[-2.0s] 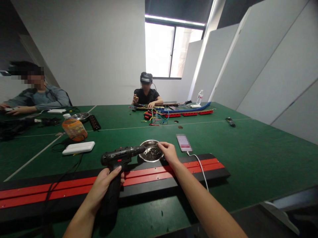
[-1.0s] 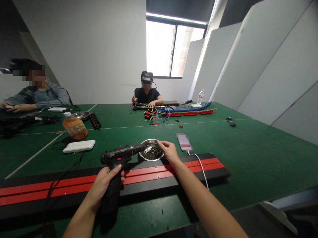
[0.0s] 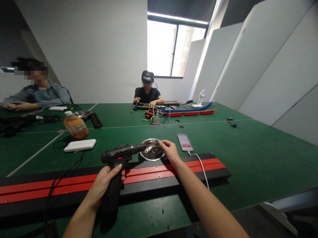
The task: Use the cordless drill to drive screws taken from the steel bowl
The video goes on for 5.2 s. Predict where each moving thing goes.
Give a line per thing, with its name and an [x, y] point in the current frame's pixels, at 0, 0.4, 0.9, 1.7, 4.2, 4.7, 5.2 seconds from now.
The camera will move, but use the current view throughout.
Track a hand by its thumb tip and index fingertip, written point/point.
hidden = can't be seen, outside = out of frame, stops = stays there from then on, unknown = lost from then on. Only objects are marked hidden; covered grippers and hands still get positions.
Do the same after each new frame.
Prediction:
black cordless drill: [119, 163] [119, 163] [119, 164] [119, 164] [151, 150] [151, 146] [137, 158]
left hand: [124, 165]/[124, 170] [125, 165]/[124, 170] [125, 166]/[125, 171] [125, 167]/[125, 172] [143, 154]/[144, 148] [143, 147]/[145, 144] [135, 166]/[133, 153]
right hand: [159, 142]/[158, 143] [160, 142]/[157, 144] [160, 143]/[158, 145] [160, 143]/[158, 146] [161, 146]/[159, 147] [155, 148]/[158, 147] [152, 155]/[154, 151]

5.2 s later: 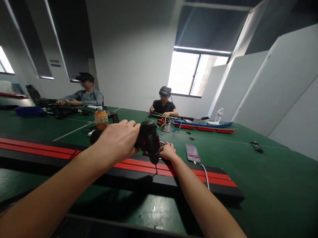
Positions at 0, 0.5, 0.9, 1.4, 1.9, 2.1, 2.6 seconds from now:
black cordless drill: [141, 139] [130, 143] [123, 147] [123, 153] stops
right hand: [156, 155]/[159, 152] [158, 153]/[159, 152] [160, 147]/[160, 150] [160, 142]/[160, 145] stops

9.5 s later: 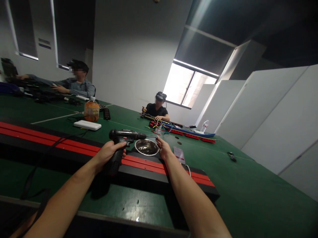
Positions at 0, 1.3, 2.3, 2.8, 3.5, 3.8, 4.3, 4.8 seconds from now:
black cordless drill: [120, 142] [120, 142] [116, 135] [130, 129] [149, 126] [149, 125] [144, 127] [116, 126]
left hand: [127, 143]/[125, 147] [128, 145]/[126, 148] [114, 139]/[115, 130] [129, 124]/[126, 122] [143, 127]/[145, 122] [144, 127]/[145, 122] [144, 134]/[145, 125] [126, 131]/[117, 135]
right hand: [157, 136]/[155, 138] [156, 137]/[155, 139] [150, 146]/[152, 146] [150, 149]/[153, 147] [142, 152]/[148, 146] [142, 151]/[147, 146] [143, 153]/[148, 147] [147, 150]/[149, 149]

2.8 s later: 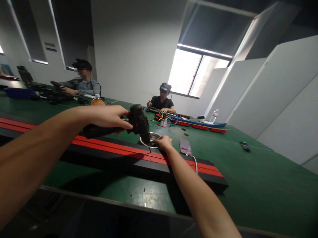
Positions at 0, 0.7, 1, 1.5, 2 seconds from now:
black cordless drill: [132, 123] [151, 119] [150, 118] [145, 120] [119, 120]
left hand: [130, 118]/[127, 116] [145, 120]/[147, 115] [145, 120]/[147, 115] [145, 127]/[146, 118] [128, 125]/[120, 129]
right hand: [155, 141]/[158, 139] [148, 145]/[154, 138] [147, 144]/[153, 139] [149, 145]/[154, 140] [152, 143]/[155, 141]

